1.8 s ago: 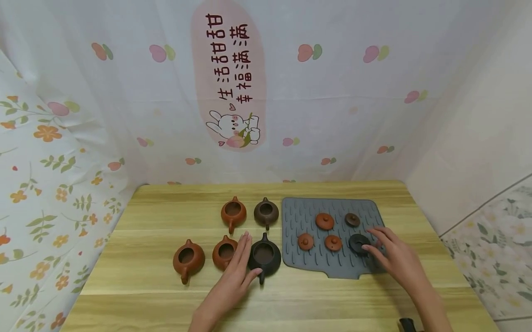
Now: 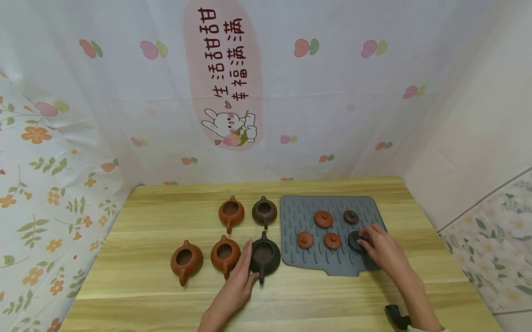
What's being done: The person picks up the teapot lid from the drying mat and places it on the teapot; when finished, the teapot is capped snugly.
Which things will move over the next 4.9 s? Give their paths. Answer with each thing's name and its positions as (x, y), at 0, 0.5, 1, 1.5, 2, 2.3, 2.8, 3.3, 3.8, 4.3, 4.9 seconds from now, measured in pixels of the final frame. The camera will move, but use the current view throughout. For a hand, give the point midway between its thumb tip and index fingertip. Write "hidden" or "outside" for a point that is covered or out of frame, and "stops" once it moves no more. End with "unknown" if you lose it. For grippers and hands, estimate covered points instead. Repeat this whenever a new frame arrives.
black teapot lid: (358, 241) (358, 240) (358, 241) (357, 242) (353, 241) (351, 240) (343, 239) (334, 239) (326, 239) (315, 237) (307, 238)
right hand: (363, 242) (363, 242) (364, 243) (364, 244) (360, 244) (358, 243) (350, 241) (340, 240) (333, 240) (321, 239) (314, 239)

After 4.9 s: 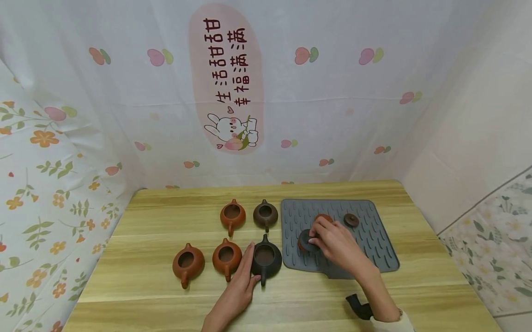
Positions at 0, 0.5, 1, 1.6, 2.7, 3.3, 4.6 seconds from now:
black teapot lid: (308, 240) (300, 240) (293, 242) (285, 245) (271, 253) (266, 255) (265, 254)
right hand: (315, 241) (305, 242) (299, 245) (291, 248) (275, 254) (270, 254) (268, 254)

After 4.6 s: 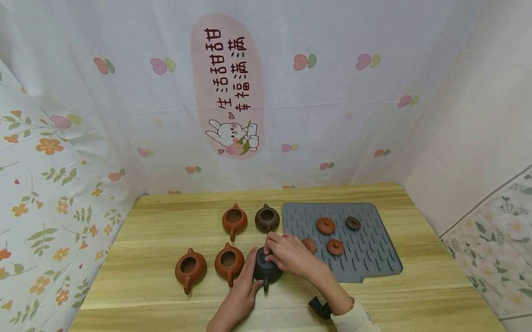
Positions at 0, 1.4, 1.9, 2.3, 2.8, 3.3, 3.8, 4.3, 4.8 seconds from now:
right hand: (270, 258) (299, 248) (333, 238) (344, 239) (349, 240) (342, 246) (339, 249) (338, 249) (334, 248)

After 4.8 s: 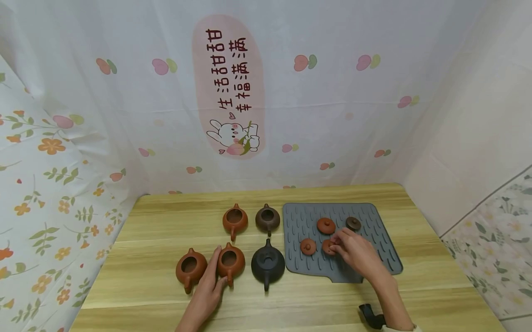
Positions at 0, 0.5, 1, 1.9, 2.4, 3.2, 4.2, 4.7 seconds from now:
red clay teapot lid: (330, 247) (324, 246) (315, 247) (303, 247) (293, 249) (274, 251) (243, 259) (232, 258)
right hand: (335, 248) (330, 248) (320, 248) (309, 247) (298, 247) (278, 251) (245, 258) (236, 255)

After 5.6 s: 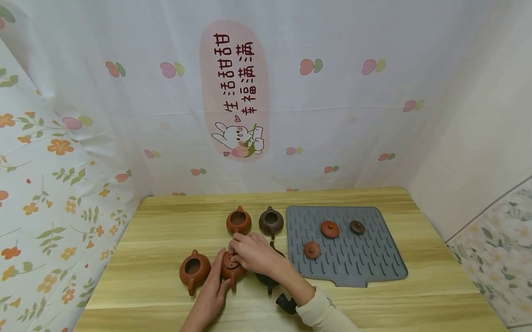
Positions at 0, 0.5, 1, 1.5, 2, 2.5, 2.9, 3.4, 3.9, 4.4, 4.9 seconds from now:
left hand: (231, 265) (231, 265) (231, 264) (227, 263) (198, 255) (190, 262) (190, 265) stops
right hand: (234, 257) (235, 257) (236, 259) (285, 239) (323, 233) (322, 237) (318, 243) (315, 248) stops

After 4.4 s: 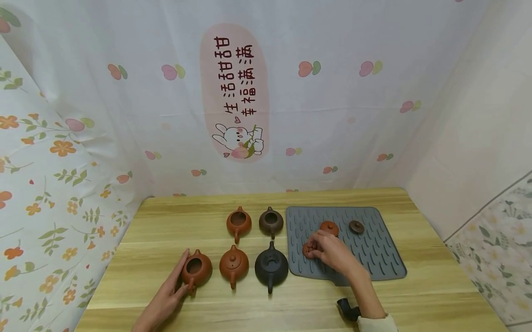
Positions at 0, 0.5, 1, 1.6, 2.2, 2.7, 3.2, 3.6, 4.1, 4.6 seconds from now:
red clay teapot lid: (310, 250) (309, 250) (303, 249) (282, 249) (266, 252) (254, 254) (243, 258) (233, 262) (222, 263) (213, 264)
right hand: (313, 252) (312, 251) (305, 251) (286, 251) (269, 254) (256, 256) (244, 259) (234, 261) (225, 263) (215, 264)

